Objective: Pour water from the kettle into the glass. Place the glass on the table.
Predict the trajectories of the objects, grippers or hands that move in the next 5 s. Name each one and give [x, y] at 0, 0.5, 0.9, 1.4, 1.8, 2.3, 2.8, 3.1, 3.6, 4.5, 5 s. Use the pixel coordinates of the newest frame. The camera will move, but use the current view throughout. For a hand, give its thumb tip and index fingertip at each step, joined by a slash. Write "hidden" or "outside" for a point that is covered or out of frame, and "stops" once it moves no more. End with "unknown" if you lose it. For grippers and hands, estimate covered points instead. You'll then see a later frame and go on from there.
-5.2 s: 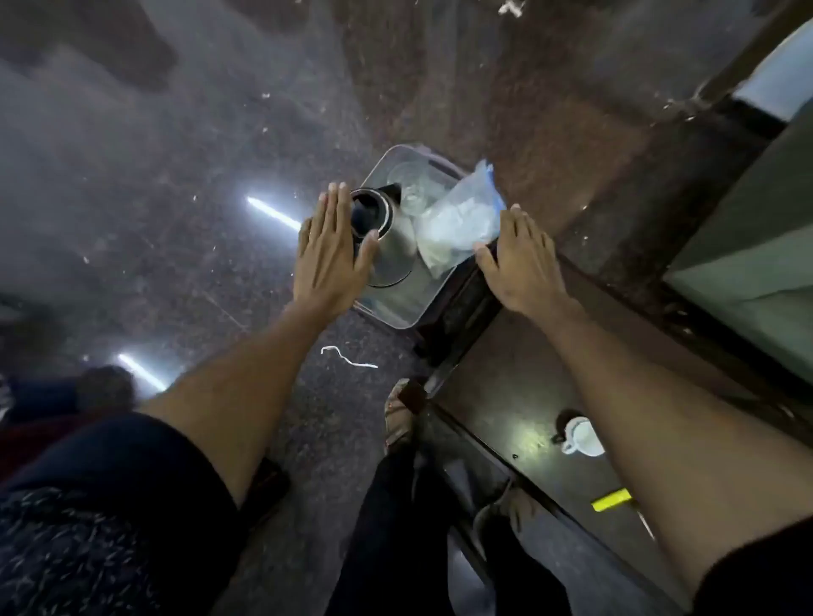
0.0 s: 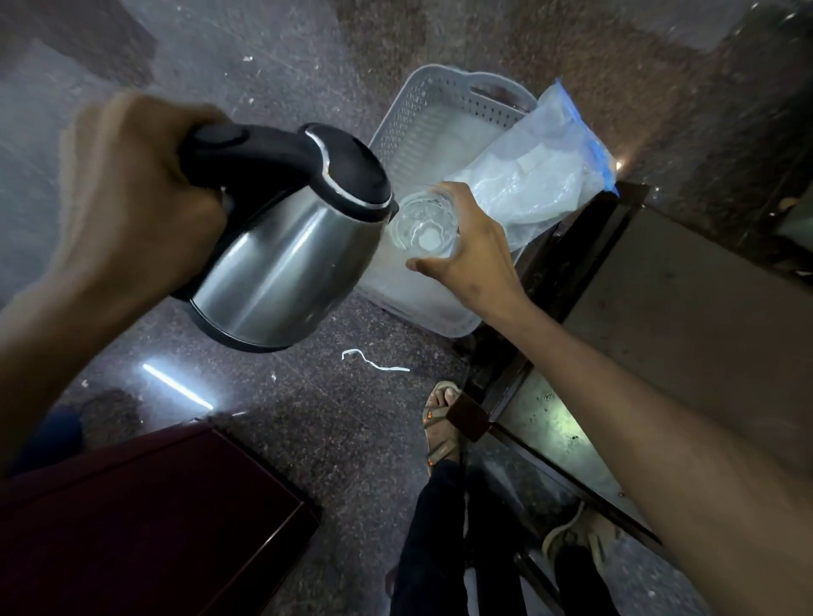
clear drinking glass: [424, 226] [503, 175] [537, 193] [525, 199] [531, 202] [538, 205] [549, 207] [562, 206] [674, 229] outside outside
right hand: [405, 264]/[437, 195] [471, 219]/[519, 143] [502, 238]/[552, 161] [493, 248]/[538, 169] [497, 249]/[543, 169] [509, 250]/[549, 178] [517, 250]/[559, 181] [526, 250]/[571, 174] [620, 275]/[698, 187] outside outside

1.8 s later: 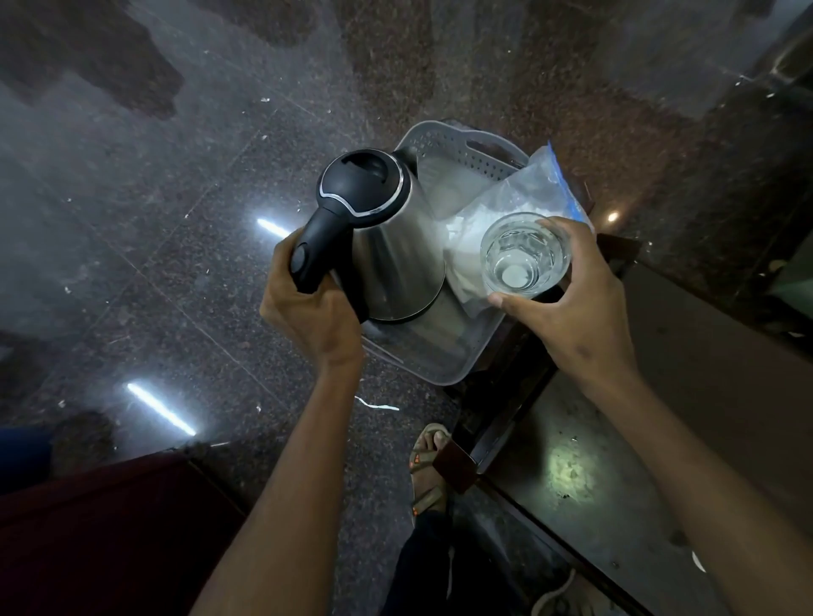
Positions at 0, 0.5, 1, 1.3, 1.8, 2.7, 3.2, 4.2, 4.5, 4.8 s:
clear drinking glass: [523, 257] [531, 259] [541, 262] [554, 262] [663, 294] outside outside outside outside outside
left hand: [320, 266]/[314, 240] [350, 301]/[285, 259] [396, 357]/[368, 318] [404, 345]/[383, 311] [409, 392]/[404, 382] outside outside outside outside [797, 418]/[802, 336]
right hand: [488, 300]/[536, 225] [500, 300]/[542, 233] [509, 302]/[551, 237] [517, 302]/[563, 232] [610, 336]/[687, 254] outside outside outside outside outside

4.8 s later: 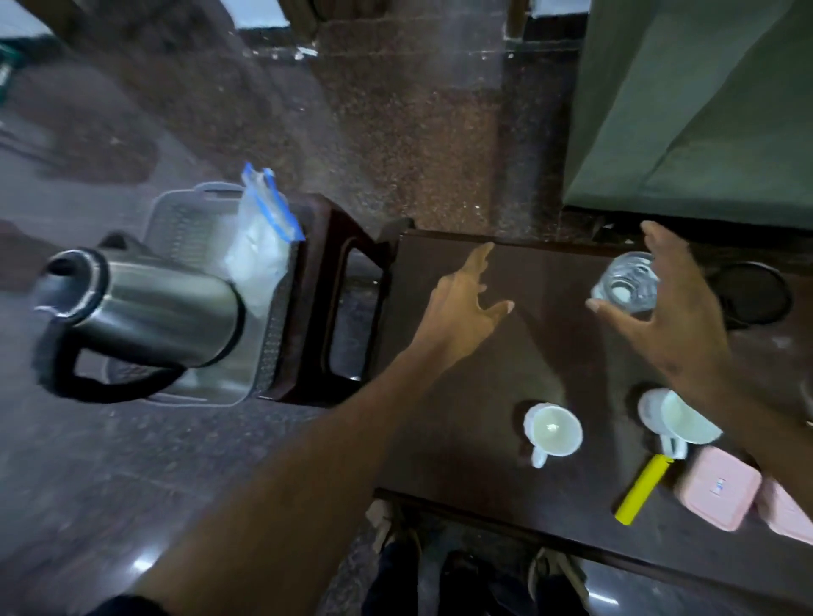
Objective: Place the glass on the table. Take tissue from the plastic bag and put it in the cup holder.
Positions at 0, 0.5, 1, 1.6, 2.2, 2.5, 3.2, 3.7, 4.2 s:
clear zip bag with blue seal: [260, 241] [260, 241] [264, 236] [338, 174] [471, 319] [467, 316] [463, 326] stops
left hand: [510, 305]/[484, 240] [276, 243]/[252, 220] [265, 278]/[247, 253] [330, 225]/[296, 179] [424, 367]/[427, 316] [419, 333]/[405, 298] [421, 313]/[410, 311] [417, 312]/[410, 314] [411, 310]/[405, 311]
right hand: [590, 302]/[644, 230] [343, 237]/[347, 191] [270, 237]/[282, 227] [351, 181]/[344, 150] [511, 343]/[511, 339] [529, 330]/[513, 326] [503, 327]/[503, 329] [498, 343]/[500, 336] [506, 329]/[508, 329]

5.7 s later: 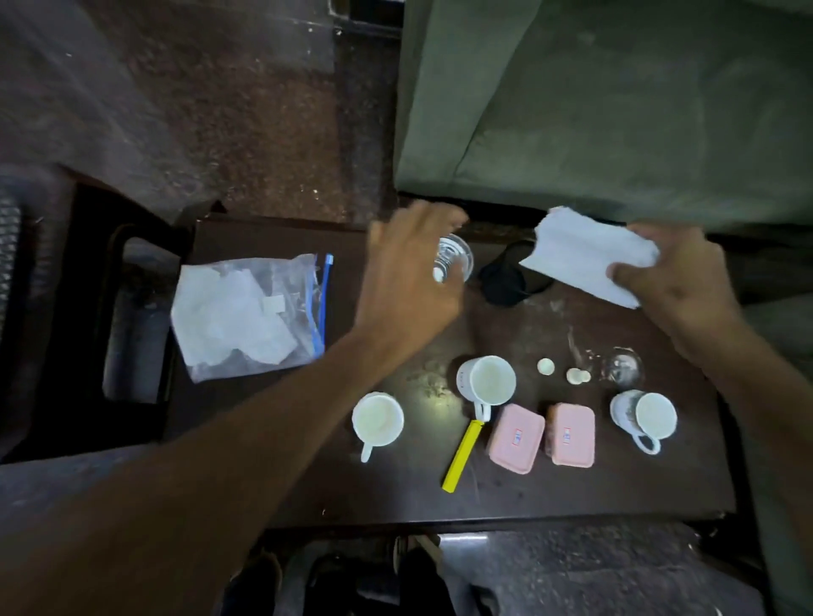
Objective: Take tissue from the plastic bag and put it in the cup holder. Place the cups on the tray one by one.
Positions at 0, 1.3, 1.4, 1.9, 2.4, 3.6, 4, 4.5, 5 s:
white tissue: [588, 255] [548, 271] stops
left hand: [458, 266]/[462, 227] [537, 306]/[540, 287] [534, 309]/[537, 292] [486, 386]/[498, 334] [311, 337]/[278, 292] [226, 299]/[190, 258] [419, 392]/[408, 327] [472, 409]/[482, 347] [470, 412]/[487, 353]
right hand: [615, 272]/[611, 250] [560, 266]/[550, 251] [557, 271]/[547, 252] [607, 340]/[611, 323] [513, 394]/[510, 360] [258, 297]/[286, 250] [509, 411]/[522, 355] [513, 410]/[520, 367] [525, 413]/[522, 362]

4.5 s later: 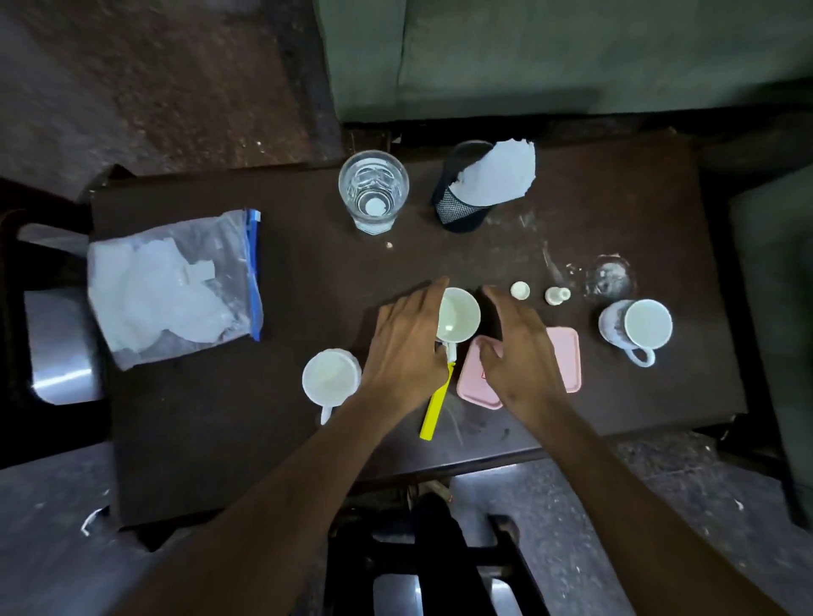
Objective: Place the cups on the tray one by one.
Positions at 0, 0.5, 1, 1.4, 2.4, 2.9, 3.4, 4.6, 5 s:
small white cup: [332, 378] [332, 378] [332, 378] [332, 378] [332, 378] [332, 378] [326, 373] [311, 352] outside
white mug with printed mark: [456, 315] [456, 315] [456, 315] [456, 315] [456, 315] [456, 315] [452, 318] [408, 317] [60, 273]
left hand: [437, 351]/[438, 280] [434, 353]/[445, 286] [252, 329]/[237, 266] [202, 364]/[187, 298] [414, 395]/[394, 315] [374, 405]/[359, 328] [333, 411]/[322, 334] [326, 379]/[311, 324] outside
right hand: [485, 344]/[487, 295] [496, 345]/[488, 290] [417, 320]/[397, 259] [323, 354]/[294, 301] [496, 357]/[495, 296] [482, 355]/[483, 295] [457, 352]/[454, 288] [402, 354]/[404, 289] [67, 343]/[44, 231]

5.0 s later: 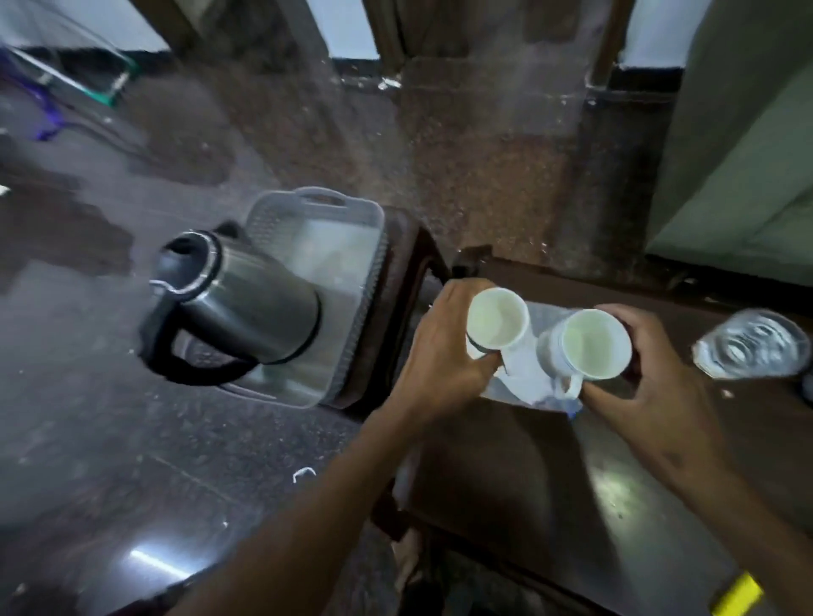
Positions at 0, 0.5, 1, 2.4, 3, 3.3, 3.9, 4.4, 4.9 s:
small white cup: [497, 320] [283, 144] [250, 214] [280, 224] [280, 224] hidden hidden hidden hidden
white mug with printed mark: [587, 345] [319, 201] [307, 221] [308, 228] hidden hidden hidden hidden hidden
left hand: [501, 348]/[494, 296] [297, 171]/[285, 123] [258, 231]/[266, 197] [267, 243]/[281, 196] [424, 149]/[431, 87] [769, 443]/[783, 385] outside outside outside
right hand: [559, 388]/[592, 317] [306, 238]/[327, 182] [303, 253]/[315, 200] [325, 255]/[323, 194] [557, 304]/[576, 248] outside outside outside outside

